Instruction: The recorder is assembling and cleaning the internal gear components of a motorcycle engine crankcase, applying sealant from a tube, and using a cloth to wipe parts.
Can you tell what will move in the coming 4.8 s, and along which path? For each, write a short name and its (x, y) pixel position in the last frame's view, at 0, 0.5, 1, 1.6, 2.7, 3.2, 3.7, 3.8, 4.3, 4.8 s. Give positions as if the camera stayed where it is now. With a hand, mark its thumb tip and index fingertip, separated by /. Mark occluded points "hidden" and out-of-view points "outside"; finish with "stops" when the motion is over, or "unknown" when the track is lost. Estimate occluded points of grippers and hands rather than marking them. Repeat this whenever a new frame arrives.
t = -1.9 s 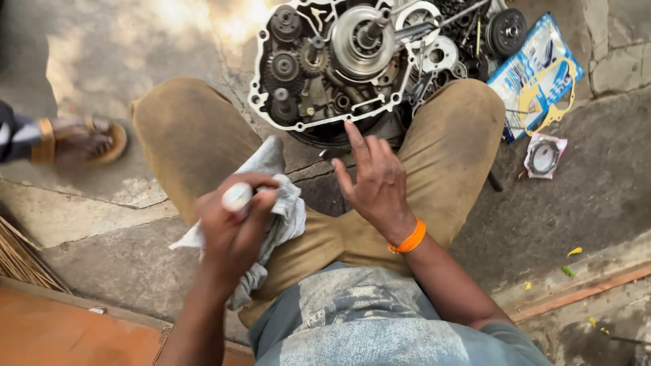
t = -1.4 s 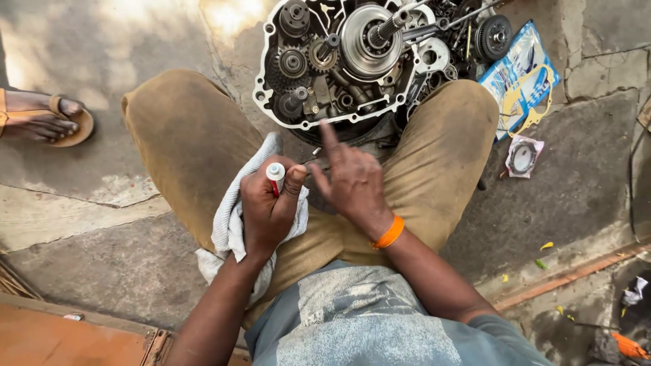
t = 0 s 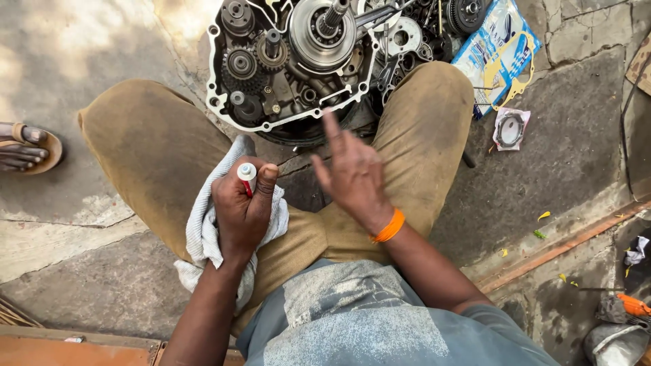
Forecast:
red and white sealant tube: (246, 175) (246, 173) (248, 173) (248, 171) (254, 168) (263, 170) stops
left hand: (275, 167)/(272, 178) (275, 165)/(272, 174) (277, 166)/(273, 176) (276, 164)/(270, 176) (281, 162)/(273, 175) (288, 164)/(279, 176) stops
right hand: (315, 155)/(337, 109) (300, 159)/(314, 107) (318, 157)/(335, 110) (332, 159)/(343, 118) (374, 120)/(362, 81) (371, 125)/(355, 92) (380, 109)/(378, 60) (375, 109)/(383, 55) (369, 119)/(380, 61) (399, 74)/(370, 37)

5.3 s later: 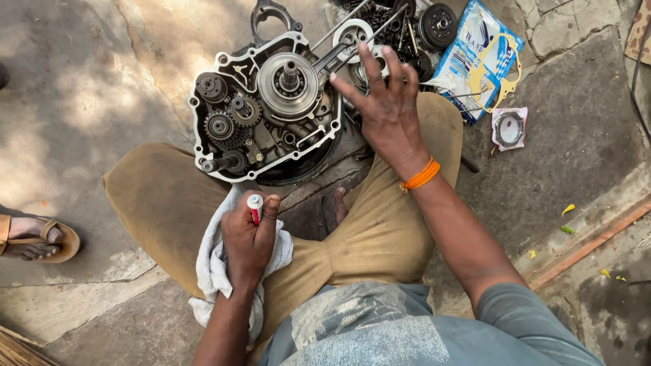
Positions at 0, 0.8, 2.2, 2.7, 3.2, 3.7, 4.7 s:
red and white sealant tube: (254, 205) (258, 204) (332, 35) (330, 38) (321, 24) (278, 38) (243, 56)
left hand: (278, 197)/(272, 210) (279, 196)/(273, 211) (152, 97)/(149, 105) (162, 86)/(162, 102) (163, 84)/(165, 103) (163, 83)/(170, 102) (163, 78)/(177, 104)
right hand: (385, 92)/(334, 76) (360, 127)/(342, 78) (335, 33)/(341, 2) (334, 37)/(339, 7) (327, 23)/outside (286, 32)/(274, 3) (243, 47)/(230, 27)

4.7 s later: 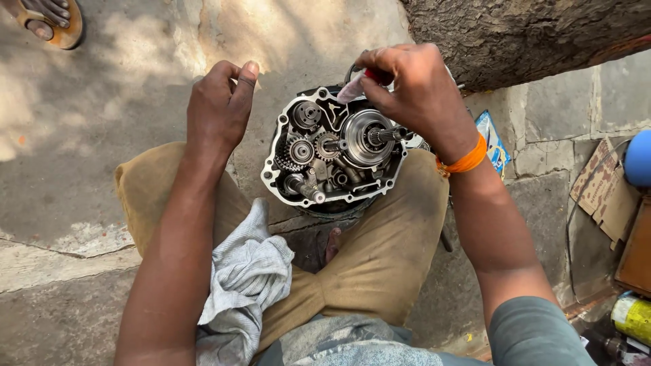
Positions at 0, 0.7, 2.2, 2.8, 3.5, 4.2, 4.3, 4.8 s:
red and white sealant tube: (357, 86) (329, 85) (347, 94) (303, 90) (286, 112) (263, 76) (261, 73) (259, 93)
left hand: (255, 64)/(245, 88) (252, 64)/(245, 89) (253, 60)/(244, 89) (257, 60)/(252, 81) (258, 66)/(256, 74) (270, 86)/(270, 82) (270, 84)/(265, 84) (267, 99)/(255, 103)
right hand: (361, 80)/(360, 60) (335, 79)/(336, 65) (340, 103)/(352, 86) (306, 92)/(309, 72) (287, 113)/(287, 96) (415, 102)/(431, 91) (422, 129)/(434, 122) (408, 139)/(414, 135)

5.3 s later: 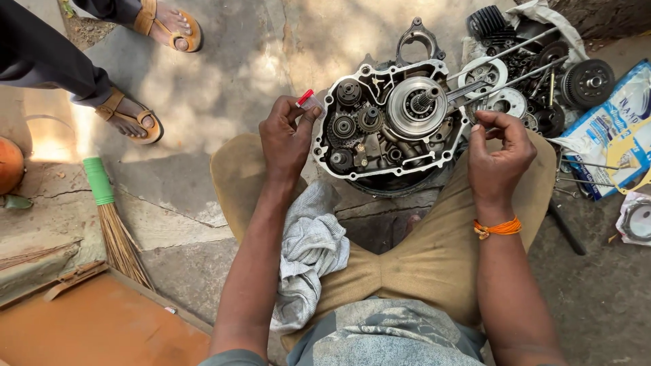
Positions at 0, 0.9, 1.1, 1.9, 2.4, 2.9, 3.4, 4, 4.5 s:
red and white sealant tube: (308, 102) (303, 123) (302, 125) (314, 126) (306, 134) (312, 143) (321, 151) (343, 162) (339, 158)
left hand: (317, 107)/(308, 110) (311, 128)/(303, 131) (310, 130)/(303, 133) (321, 132)/(312, 134) (315, 140)/(307, 141) (321, 148)/(314, 152) (328, 155)/(322, 156) (348, 165)/(344, 157) (345, 160)/(345, 154)
right hand: (479, 125)/(482, 115) (480, 122)/(476, 113) (478, 121)/(475, 113) (477, 124)/(477, 115) (477, 124)/(476, 116) (478, 127)/(477, 120) (477, 128)/(474, 118) (474, 126)/(473, 117) (471, 128)/(468, 118)

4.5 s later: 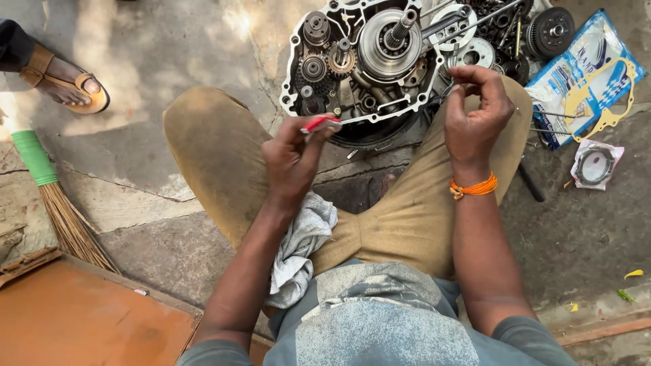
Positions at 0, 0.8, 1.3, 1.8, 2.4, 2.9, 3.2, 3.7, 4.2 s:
red and white sealant tube: (321, 124) (220, 76) (231, 79) (246, 92) (255, 97) (233, 62) (225, 57) (231, 57) (235, 52)
left hand: (328, 125)/(327, 119) (210, 77)/(221, 76) (225, 83)/(225, 86) (240, 95)/(243, 100) (249, 99)/(251, 102) (227, 66)/(225, 67) (216, 60)/(222, 64) (222, 58)/(230, 57) (226, 55)/(232, 58)
right hand: (460, 84)/(457, 72) (324, 180)/(328, 130) (295, 165)/(302, 116) (296, 166)/(311, 111) (317, 172)/(324, 122) (278, 152)/(304, 89) (291, 169)/(304, 114) (266, 115)/(302, 56) (270, 100)/(296, 47)

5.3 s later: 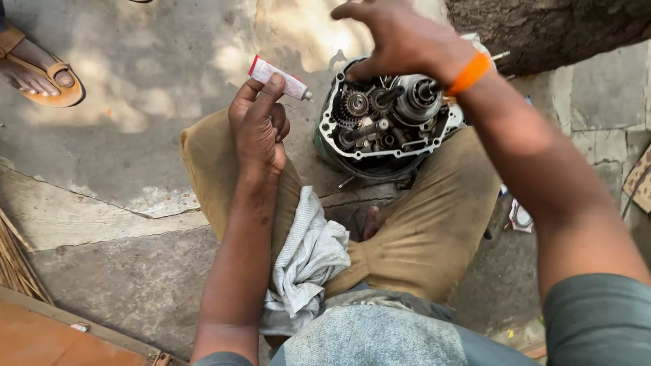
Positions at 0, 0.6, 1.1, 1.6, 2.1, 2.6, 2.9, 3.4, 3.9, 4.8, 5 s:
red and white sealant tube: (280, 78) (283, 75) (285, 75) (285, 73) (287, 71) (288, 74) (289, 75) (289, 73) (291, 74) stops
left hand: (275, 78)/(274, 80) (277, 74)/(278, 76) (282, 74)/(281, 76) (282, 72)/(283, 73) (284, 69)/(285, 73) (284, 73)/(285, 77) (286, 74)/(286, 78) (285, 72)/(285, 76) (288, 72)/(286, 76) stops
right hand: (345, 79)/(329, 16) (330, 103)/(300, 38) (330, 106)/(305, 39) (334, 97)/(313, 31) (337, 76)/(322, 15) (343, 80)/(326, 16) (338, 80)/(327, 15) (354, 73)/(335, 17) (348, 75)/(346, 20) (371, 66)/(367, 18) (376, 69)/(373, 21)

